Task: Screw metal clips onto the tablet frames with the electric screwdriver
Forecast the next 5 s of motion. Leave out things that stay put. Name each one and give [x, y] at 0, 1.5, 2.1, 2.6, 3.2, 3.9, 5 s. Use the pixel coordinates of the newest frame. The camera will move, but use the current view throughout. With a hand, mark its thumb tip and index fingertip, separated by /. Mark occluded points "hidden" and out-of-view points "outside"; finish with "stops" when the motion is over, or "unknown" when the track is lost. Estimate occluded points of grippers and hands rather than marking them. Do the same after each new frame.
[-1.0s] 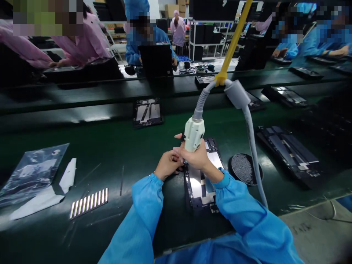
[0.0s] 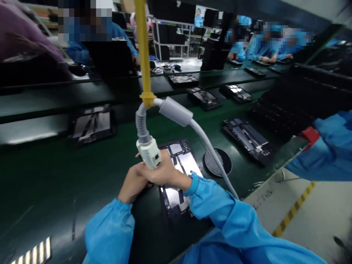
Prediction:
white electric screwdriver: [149, 153] [230, 125] [165, 135] [168, 135] [169, 138] [168, 139] [169, 136]
left hand: [157, 172]/[155, 171] [163, 171]/[159, 175] [168, 177]/[161, 175] [167, 176]/[161, 172] [163, 173]/[163, 175] [163, 172]/[161, 176] [168, 175]/[160, 175]
right hand: [134, 169]/[137, 159] [196, 136]/[201, 127] [145, 152]/[148, 142] [146, 151]/[150, 141] [144, 155]/[149, 143] [142, 157]/[146, 143] [146, 151]/[150, 142]

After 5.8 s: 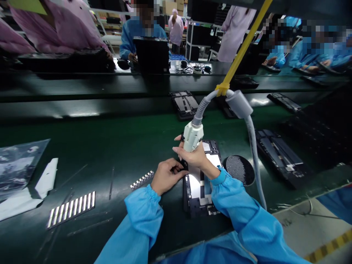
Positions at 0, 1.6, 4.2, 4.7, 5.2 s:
white electric screwdriver: [193, 137] [257, 134] [252, 150] [248, 150] [284, 147]
black tablet frame: [185, 104] [185, 104] [201, 165] [205, 172] [201, 178]
left hand: [188, 172]/[183, 172] [155, 125]/[152, 116] [187, 194]/[187, 191] [209, 214]/[214, 214] [177, 174]/[172, 172]
right hand: [173, 148]/[177, 145] [252, 140]/[253, 137] [232, 153]/[234, 149] [231, 153]/[232, 146] [242, 149]/[249, 137]

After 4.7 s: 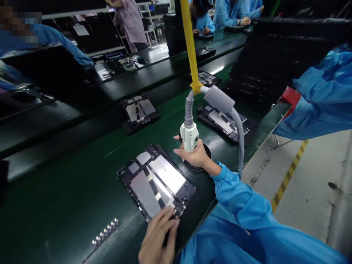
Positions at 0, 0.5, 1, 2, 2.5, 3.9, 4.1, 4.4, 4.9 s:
white electric screwdriver: [189, 137] [198, 129] [132, 158] [107, 174] [111, 182] [199, 137] [196, 138] [164, 142] [123, 154]
black tablet frame: [156, 183] [157, 191] stops
strip of small metal clips: [105, 232] [105, 232] [105, 232] [105, 232] [105, 232] hidden [114, 220] hidden hidden
left hand: [171, 226]/[176, 223] [127, 203]/[125, 202] [131, 191]/[134, 190] [129, 192]/[128, 192] [96, 217]/[99, 215] unknown
right hand: [174, 150]/[174, 141] [168, 148]/[170, 132] [98, 195]/[96, 174] [82, 213]/[85, 193] [89, 211]/[93, 206] [179, 152]/[181, 144] [179, 152]/[180, 144] [132, 172]/[134, 157] [102, 184]/[103, 172]

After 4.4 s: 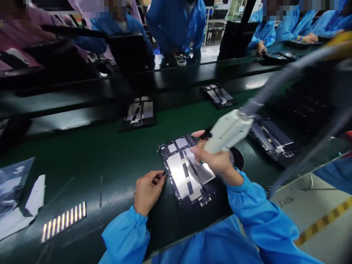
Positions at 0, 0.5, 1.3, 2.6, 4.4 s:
white electric screwdriver: [228, 132] [184, 132] [168, 138] [163, 143] [180, 147]
black tablet frame: [188, 172] [188, 172] [188, 172] [193, 167] [104, 118]
left hand: [164, 175]/[164, 172] [147, 173]/[148, 168] [141, 175]/[149, 172] [201, 222]/[201, 207] unknown
right hand: [191, 148]/[195, 137] [161, 148]/[164, 139] [146, 154]/[149, 147] [145, 159]/[146, 153] [170, 159]/[174, 151]

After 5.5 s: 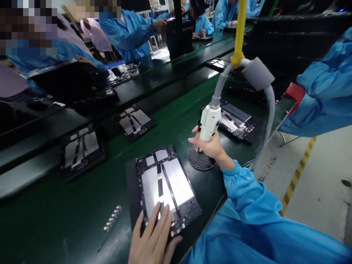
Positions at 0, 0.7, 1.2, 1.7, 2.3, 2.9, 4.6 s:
white electric screwdriver: [209, 122] [207, 131] [201, 135] [186, 138] [123, 166] [122, 170] [199, 136]
strip of small metal clips: [112, 219] [112, 219] [112, 219] [112, 219] [112, 219] [112, 219] [123, 217]
left hand: [165, 235]/[168, 212] [150, 195]/[133, 182] [129, 200]/[124, 192] [143, 196]/[145, 197] [144, 190]/[141, 188] [143, 192]/[142, 186] [111, 224]/[112, 226]
right hand: [188, 138]/[192, 132] [186, 146]/[189, 134] [184, 149]/[186, 141] [157, 167]/[158, 149] [105, 199]/[103, 183] [106, 203]/[105, 193] [180, 151]/[182, 144]

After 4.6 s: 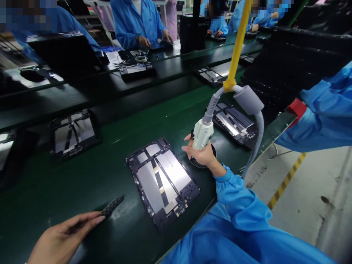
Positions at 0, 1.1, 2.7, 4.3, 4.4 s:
white electric screwdriver: [202, 135] [115, 150] [168, 144] [183, 128] [199, 121]
black tablet frame: [162, 181] [162, 181] [89, 138] [53, 130] [53, 130]
black tablet frame: [73, 134] [73, 134] [73, 134] hidden [129, 183]
left hand: [98, 213]/[98, 216] [104, 210]/[110, 201] [124, 154]/[123, 146] unknown
right hand: [180, 148]/[184, 141] [92, 181]/[94, 167] [143, 163]/[150, 145] [161, 141]/[167, 136] [175, 134]/[181, 129]

